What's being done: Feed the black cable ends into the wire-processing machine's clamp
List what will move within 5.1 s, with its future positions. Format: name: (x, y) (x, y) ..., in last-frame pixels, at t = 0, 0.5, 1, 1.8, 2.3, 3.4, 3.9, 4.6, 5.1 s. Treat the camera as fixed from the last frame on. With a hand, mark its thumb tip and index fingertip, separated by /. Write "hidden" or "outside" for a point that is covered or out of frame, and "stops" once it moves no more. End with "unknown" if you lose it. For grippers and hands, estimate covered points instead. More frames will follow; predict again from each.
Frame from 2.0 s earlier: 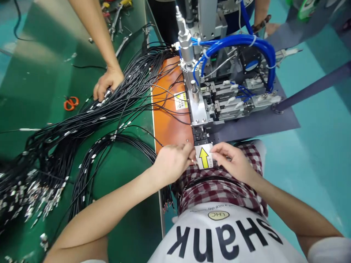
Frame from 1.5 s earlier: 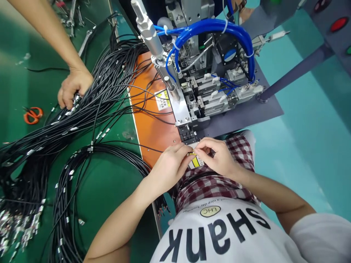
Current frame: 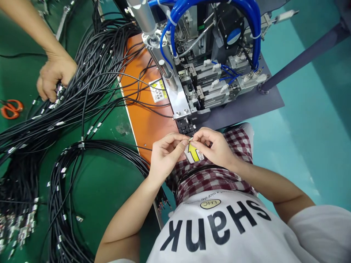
black cable with stripped end: (133, 145) (132, 145) (133, 145) (138, 143) (139, 128) stops
left hand: (189, 142)/(191, 141) (188, 142)/(186, 139) (188, 140)/(187, 140) (193, 146)/(194, 144) (183, 130)/(187, 127) stops
right hand: (192, 143)/(195, 145) (191, 143)/(193, 146) (192, 143)/(191, 142) (197, 140)/(198, 143) (195, 122)/(198, 125) stops

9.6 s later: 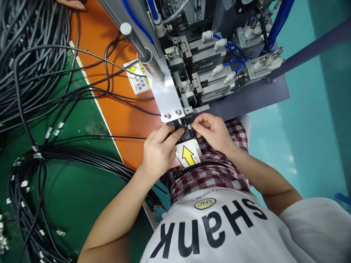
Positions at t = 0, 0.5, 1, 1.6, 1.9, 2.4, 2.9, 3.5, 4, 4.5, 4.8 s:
black cable with stripped end: (112, 137) (111, 138) (109, 139) (110, 139) (111, 140) (109, 137) (109, 139) (99, 142) (95, 148) (96, 147) (91, 151)
left hand: (175, 137)/(184, 131) (172, 138)/(184, 131) (172, 138)/(184, 131) (173, 138)/(183, 131) (174, 138)/(183, 132) (174, 140)/(182, 132) (176, 141)/(184, 133) (157, 160)/(164, 148) (158, 160)/(165, 149) (157, 162)/(164, 151) (155, 166)/(163, 153)
right hand: (192, 124)/(195, 128) (192, 133)/(193, 134) (195, 131)/(195, 133) (191, 127)/(193, 128) (191, 124)/(192, 129) (192, 122)/(193, 129) (189, 124)/(193, 130) (210, 130)/(207, 132) (216, 138)/(211, 139) (194, 130)/(195, 136) (190, 133)/(194, 135)

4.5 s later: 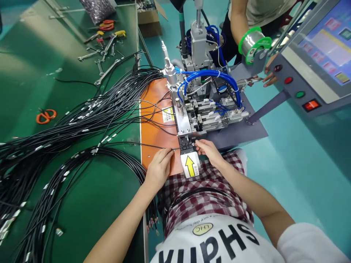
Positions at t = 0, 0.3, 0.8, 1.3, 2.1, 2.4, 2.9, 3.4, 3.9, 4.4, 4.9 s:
black cable with stripped end: (140, 144) (138, 145) (139, 141) (139, 141) (139, 141) (139, 141) (139, 141) (139, 131) (142, 124) stops
black cable with stripped end: hidden hidden (143, 178) (148, 161) (148, 165) (146, 169) (141, 174) (144, 175) (146, 169) (151, 165) (153, 163)
left hand: (170, 160)/(176, 152) (169, 161)/(175, 153) (163, 198)/(160, 201) (184, 164)/(187, 161) (170, 160)/(177, 148) (170, 162)/(177, 149) (166, 151)/(170, 141) (136, 132)/(137, 134) (191, 165)/(190, 159) (188, 156)/(187, 158) (189, 155)/(191, 154)
right hand: (196, 141)/(196, 148) (193, 143)/(195, 146) (205, 148)/(206, 153) (196, 163)/(194, 156) (199, 167)/(198, 169) (197, 173)/(198, 175) (195, 176)/(195, 179) (194, 177)/(195, 180) (194, 163)/(196, 167) (194, 152)/(193, 154) (194, 153)/(195, 152)

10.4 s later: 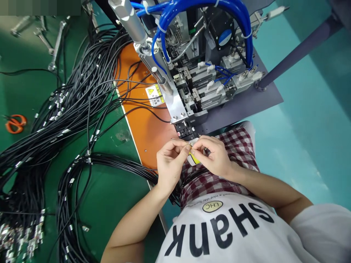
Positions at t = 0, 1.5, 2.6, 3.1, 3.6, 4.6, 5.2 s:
black cable with stripped end: (146, 169) (143, 172) (144, 175) (145, 173) (144, 173) (143, 164) (143, 160)
left hand: (190, 147)/(188, 146) (187, 147)/(187, 148) (190, 150)/(188, 151) (190, 149)/(189, 151) (189, 149)/(189, 150) (182, 140)/(186, 137) (180, 137)/(188, 131)
right hand: (194, 150)/(196, 156) (196, 144)/(195, 145) (194, 149)/(194, 149) (192, 149)/(193, 148) (193, 149)/(194, 150) (195, 131)/(197, 133) (194, 126)/(195, 129)

